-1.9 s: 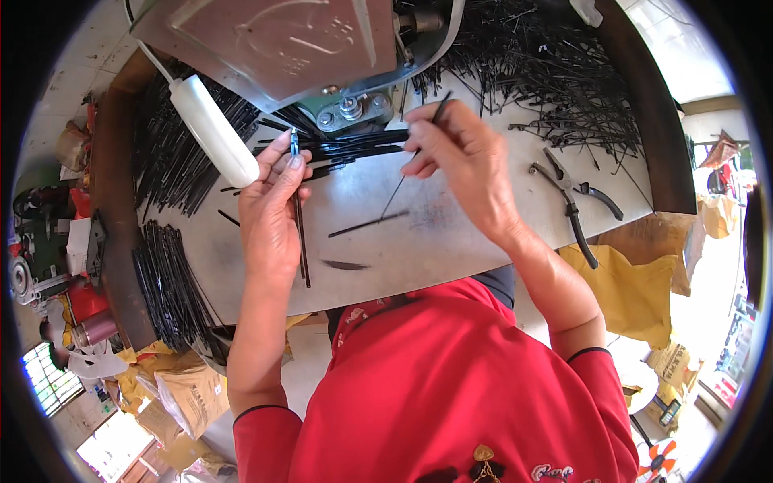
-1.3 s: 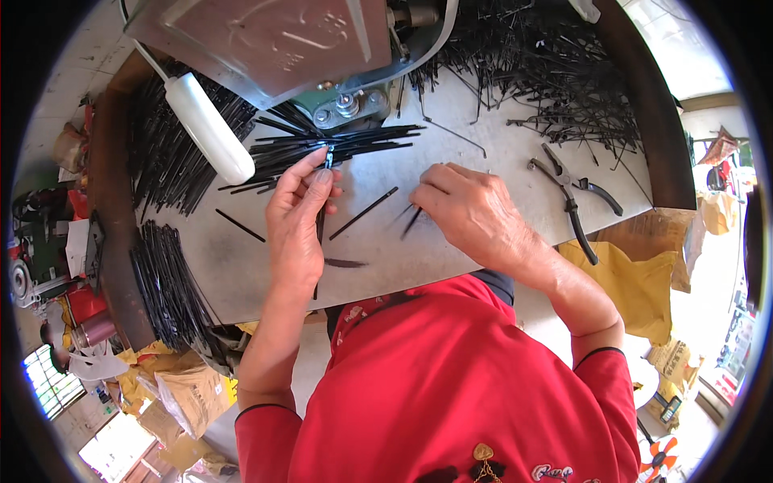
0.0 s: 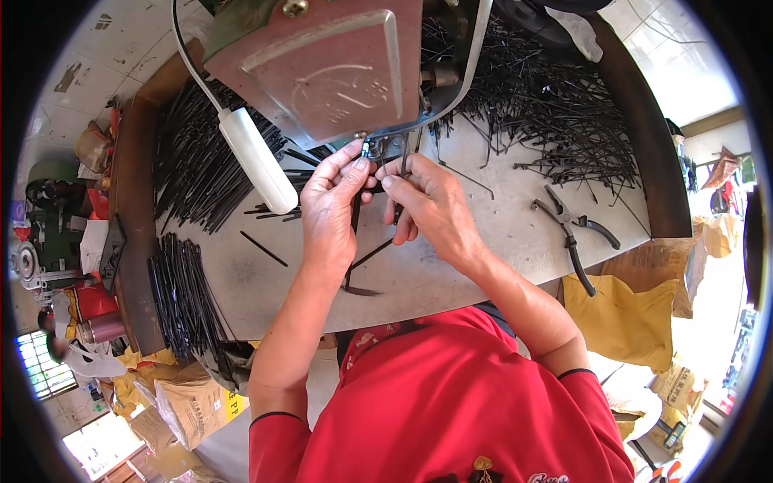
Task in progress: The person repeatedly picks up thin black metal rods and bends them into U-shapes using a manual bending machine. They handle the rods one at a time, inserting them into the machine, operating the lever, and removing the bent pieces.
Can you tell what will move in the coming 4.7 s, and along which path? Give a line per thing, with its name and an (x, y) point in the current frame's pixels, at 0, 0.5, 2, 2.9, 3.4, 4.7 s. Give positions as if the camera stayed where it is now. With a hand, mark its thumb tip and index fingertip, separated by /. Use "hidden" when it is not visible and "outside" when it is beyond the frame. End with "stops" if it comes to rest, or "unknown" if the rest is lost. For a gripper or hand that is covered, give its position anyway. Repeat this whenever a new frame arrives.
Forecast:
long black channel rib: (355, 220) (361, 219) (364, 217) (369, 228) (378, 241) (335, 165)
short black rib with attached wire: (401, 179) (400, 177) (400, 178) (407, 173) (378, 199) (420, 146)
left hand: (363, 163)/(361, 147) (364, 165)/(362, 148) (366, 166)/(364, 149) (368, 187)/(364, 178) (387, 231)/(381, 213) (325, 162)/(325, 162)
right hand: (394, 181)/(390, 185) (391, 181)/(390, 186) (392, 179)/(392, 187) (393, 169)/(390, 178) (378, 200)/(384, 191) (437, 142)/(427, 141)

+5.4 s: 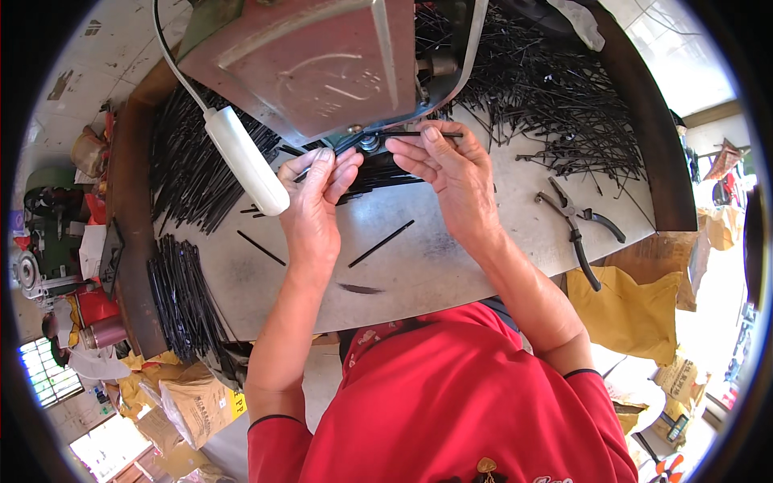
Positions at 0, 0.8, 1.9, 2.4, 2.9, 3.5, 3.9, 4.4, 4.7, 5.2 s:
long black channel rib: (331, 156) (324, 149) (326, 230) (355, 220) (352, 216) (356, 216) (350, 219) (372, 229) (382, 228) (388, 215)
short black rib with attached wire: (419, 134) (407, 129) (322, 246) (362, 236) (360, 231) (362, 229) (358, 225) (391, 236) (400, 228) (408, 216)
long thin black wire rod: hidden hidden hidden hidden (416, 225) (416, 220) (434, 218) stops
left hand: (322, 154)/(323, 153) (322, 146)/(319, 144) (301, 158)/(309, 147) (358, 159)/(357, 147) (363, 148)/(360, 140) (363, 146)/(359, 139) (362, 145)/(360, 143) (373, 167)/(362, 171) (377, 162)/(365, 169) (376, 155)/(362, 159)
right hand: (436, 128)/(424, 128) (430, 118)/(415, 124) (544, 175)/(538, 164) (406, 181)/(413, 175) (382, 150)/(384, 159) (381, 147)/(378, 152) (380, 142)/(377, 153) (397, 169)/(387, 173) (397, 168)/(387, 175) (397, 156)/(384, 165)

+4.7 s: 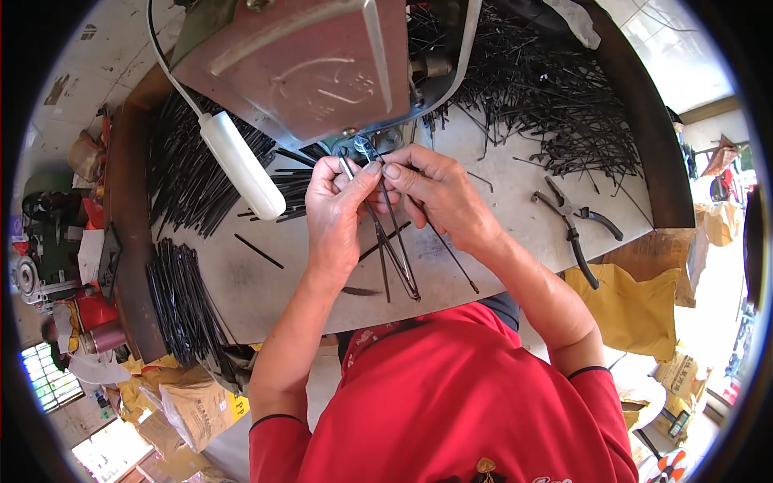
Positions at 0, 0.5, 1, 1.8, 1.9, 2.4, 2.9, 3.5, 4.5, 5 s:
long black channel rib: (378, 229) (384, 216) (380, 213) (375, 219) (373, 219) (209, 299) hidden hidden hidden hidden
short black rib with attached wire: (396, 229) (404, 217) (401, 213) (397, 219) (394, 220) hidden hidden hidden hidden hidden
short black channel rib: (258, 251) (258, 251) (258, 251) (258, 251) (258, 251) (258, 251) (270, 232) (350, 175) stops
short hooked wire: (475, 176) (475, 176) (475, 176) (475, 176) (475, 176) (458, 162) (481, 141) (378, 152) stops
left hand: (373, 163)/(361, 170) (372, 156)/(358, 160) (367, 153)/(352, 160) (365, 149)/(352, 157) (362, 149)/(350, 157) (207, 261)/(194, 237) (289, 217)/(284, 200) (353, 154)/(352, 139) stops
right hand: (393, 169)/(383, 176) (392, 157)/(380, 166) (386, 155)/(375, 164) (385, 154)/(374, 166) (383, 154)/(372, 164) (484, 169)/(491, 162) (466, 184)/(460, 179) (404, 175)/(399, 162) (401, 182)/(395, 164) (394, 175)/(391, 158)

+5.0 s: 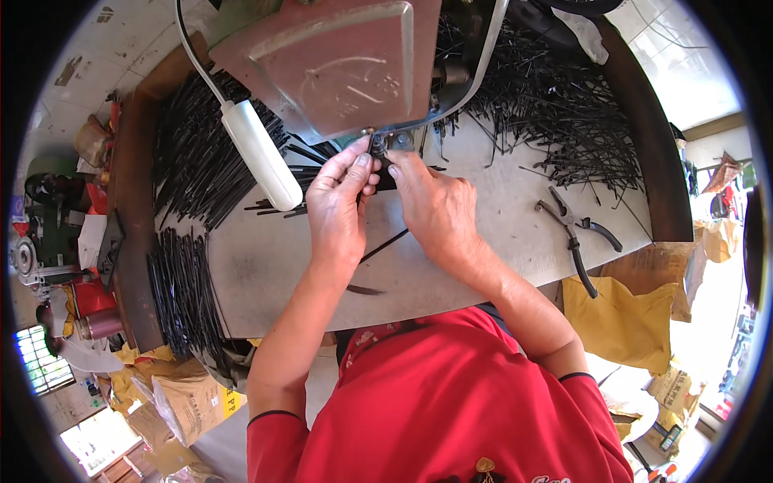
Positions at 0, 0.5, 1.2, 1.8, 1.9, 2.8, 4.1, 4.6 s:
short black channel rib: (364, 179) (363, 177) (366, 177) (364, 172) (362, 167) (414, 191) (416, 181) (401, 179)
short hooked wire: (385, 155) (385, 153) (386, 156) (383, 151) (387, 154) (428, 186) (411, 180) hidden
long black channel rib: hidden hidden hidden hidden hidden hidden (341, 223) (365, 216)
left hand: (366, 158)/(366, 141) (364, 159)/(364, 143) (368, 163)/(368, 147) (362, 159)/(367, 143) (363, 160)/(366, 144) (390, 195)/(391, 184) (358, 166)/(355, 153) (365, 162)/(364, 143)
right hand: (403, 178)/(401, 161) (401, 181)/(399, 158) (406, 184)/(403, 165) (406, 184)/(399, 163) (410, 179)/(402, 162) (449, 185)/(445, 173) (410, 164)/(399, 167) (394, 160)/(388, 159)

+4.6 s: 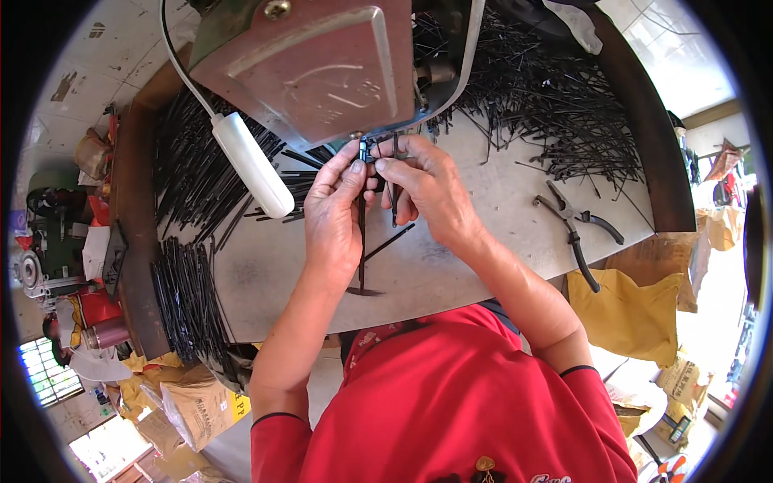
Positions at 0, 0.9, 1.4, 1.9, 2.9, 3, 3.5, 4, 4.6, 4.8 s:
short black channel rib: (395, 180) (391, 179) (391, 178) (393, 182) (394, 181) (393, 180) (392, 179) (400, 177) (374, 181) (371, 181)
long black channel rib: (362, 219) (367, 219) (369, 218) (344, 225) (356, 227) (355, 226) (356, 224) (339, 225) (381, 233) (371, 225)
left hand: (360, 164)/(358, 145) (364, 166)/(361, 144) (364, 167)/(362, 144) (354, 164)/(357, 145) (358, 168)/(358, 149) (358, 168)/(358, 148) (357, 168)/(360, 148) (354, 162)/(355, 149) (377, 212)/(369, 191) (381, 223)/(368, 195)
right hand: (388, 162)/(383, 160) (384, 163)/(382, 158) (386, 163)/(382, 161) (384, 160)/(387, 153) (383, 159)/(381, 161) (381, 158)/(377, 160) (383, 156)/(379, 157) (383, 156)/(385, 161) (372, 173)/(373, 166) (372, 179)/(377, 170)

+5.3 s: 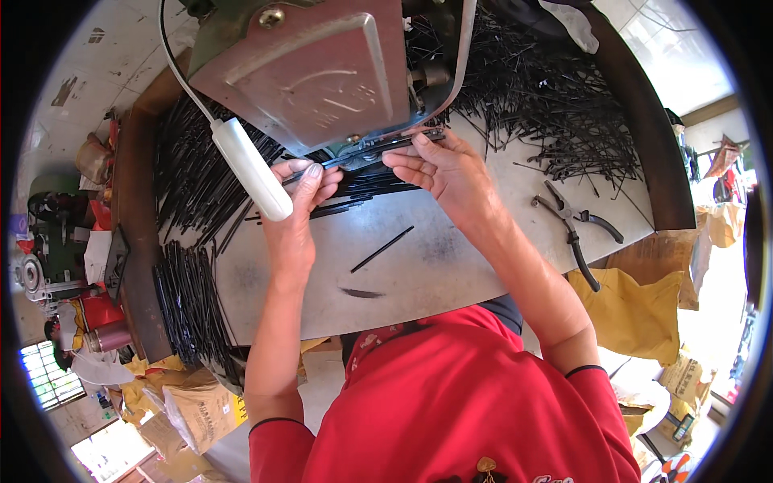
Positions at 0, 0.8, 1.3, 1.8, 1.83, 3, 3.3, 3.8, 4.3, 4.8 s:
short black channel rib: (405, 139) (414, 141) (401, 135) (332, 184) (325, 193) (361, 235) (363, 234) (364, 234) (366, 235) (395, 238)
long black channel rib: (320, 167) (326, 164) (322, 156) (319, 183) (310, 189) (354, 223) (355, 223) (356, 223) (357, 226) (377, 233)
long thin black wire rod: hidden hidden hidden hidden hidden (413, 230) (412, 230) (413, 227) (421, 225) (429, 233)
left hand: (314, 171)/(308, 163) (321, 166)/(312, 164) (318, 158)/(312, 152) (263, 168)/(277, 160) (260, 169)/(274, 161) (360, 155)/(360, 151) (362, 153)/(362, 149) (361, 153)/(360, 149) (362, 162)/(358, 167) (374, 173)/(363, 174)
right hand: (423, 134)/(415, 137) (429, 134)/(417, 135) (427, 113)/(415, 121) (498, 152)/(493, 144) (521, 152)/(513, 142) (386, 155)/(384, 163) (382, 155)/(379, 163) (380, 155)/(375, 160) (383, 162)/(383, 175) (393, 175)/(387, 182)

